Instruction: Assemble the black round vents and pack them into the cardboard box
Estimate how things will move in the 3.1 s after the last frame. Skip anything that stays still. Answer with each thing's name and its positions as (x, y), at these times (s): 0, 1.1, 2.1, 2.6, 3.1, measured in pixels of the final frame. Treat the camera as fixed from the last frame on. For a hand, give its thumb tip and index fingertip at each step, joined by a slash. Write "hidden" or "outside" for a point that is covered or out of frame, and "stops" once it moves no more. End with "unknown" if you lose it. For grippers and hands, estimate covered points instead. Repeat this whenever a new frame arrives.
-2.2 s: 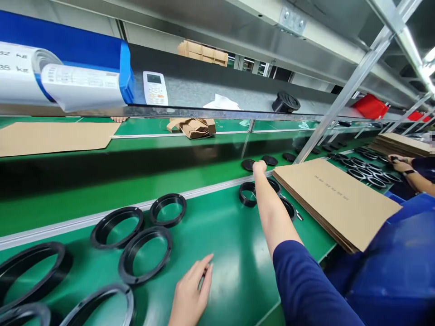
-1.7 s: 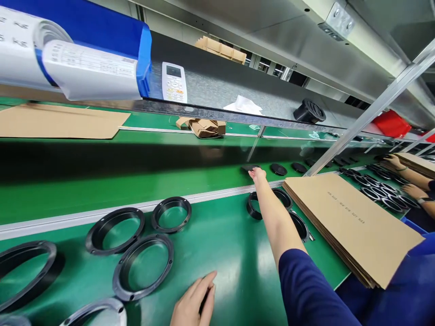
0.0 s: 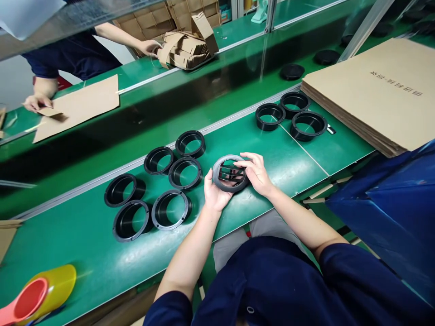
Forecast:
black round louvered vent: (230, 174) (251, 122) (244, 143) (247, 161) (110, 323)
black flanged ring: (269, 116) (269, 116) (246, 149) (253, 169) outside
left hand: (213, 167)/(230, 163) (212, 164)/(224, 157) (218, 167)/(229, 163) (252, 190)/(226, 160) outside
right hand: (247, 170)/(234, 165) (241, 141)/(253, 108) (234, 135)/(239, 122) unknown

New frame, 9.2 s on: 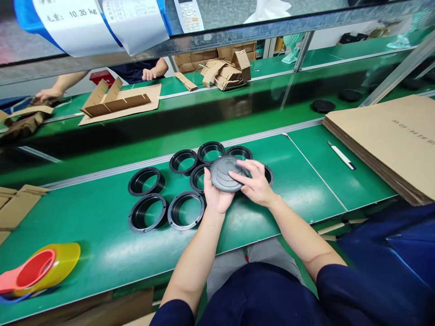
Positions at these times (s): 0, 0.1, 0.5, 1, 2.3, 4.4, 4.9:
black round louvered vent: (228, 174) (226, 171) (258, 166) (260, 182) outside hidden hidden
black flanged ring: (265, 176) (265, 176) (265, 176) (260, 188) outside hidden hidden
left hand: (206, 166)/(222, 157) (204, 167)/(219, 156) (215, 169)/(225, 155) (219, 170)/(226, 159) outside unknown
right hand: (242, 186)/(231, 172) (235, 190)/(228, 174) (248, 183)/(259, 151) (253, 199)/(259, 170) (183, 268)/(163, 244) unknown

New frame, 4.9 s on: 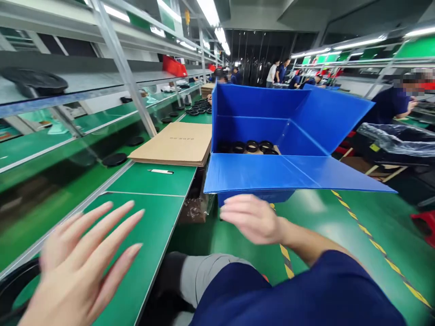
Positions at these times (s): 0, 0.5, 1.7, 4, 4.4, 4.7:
bunch of black flanged rings: hidden hidden (238, 166) (131, 158) (109, 221) (100, 225)
large blue plastic box with flaps: (275, 145) (264, 157) (244, 140) (2, 250) stops
left hand: (150, 234)/(162, 207) (227, 184)/(234, 159) (230, 171)/(232, 153) (165, 232)/(165, 225) (135, 261)/(141, 257) (130, 263)/(137, 258)
right hand: (235, 221)/(219, 218) (279, 175)/(273, 158) (245, 170)/(243, 159) (119, 178)/(103, 177) (104, 232)/(93, 225) (80, 240)/(70, 229)

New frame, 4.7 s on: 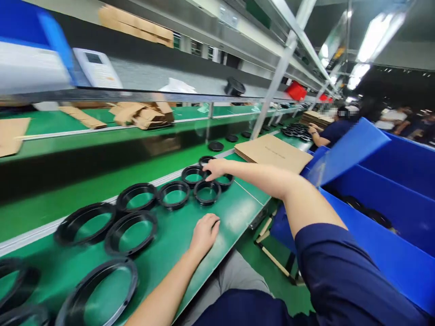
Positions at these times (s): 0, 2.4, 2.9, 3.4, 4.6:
bunch of black flanged rings: hidden (373, 238) (342, 229) (273, 208) (183, 248)
large blue plastic box with flaps: (374, 204) (368, 203) (355, 196) (321, 222) (321, 222)
left hand: (217, 222)/(219, 222) (288, 227)/(313, 239) (301, 235)/(329, 245) (304, 268)/(310, 257) (133, 269)/(128, 246)
right hand: (206, 184)/(203, 173) (376, 250)/(363, 234) unknown

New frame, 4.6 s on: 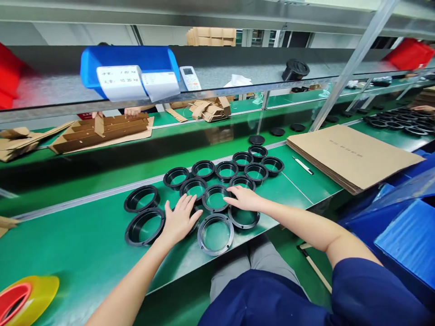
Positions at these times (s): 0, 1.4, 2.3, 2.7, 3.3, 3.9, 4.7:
black round louvered vent: (256, 139) (244, 131) (245, 208) (247, 208) (247, 206) (247, 208) (293, 202)
bunch of black flanged rings: (229, 209) (231, 200) stops
right hand: (224, 200)/(226, 190) (250, 132)/(251, 134) (258, 196)/(254, 177) (272, 203)/(256, 197) (280, 192)/(260, 192) (273, 220)/(256, 199) (291, 209)/(294, 184)

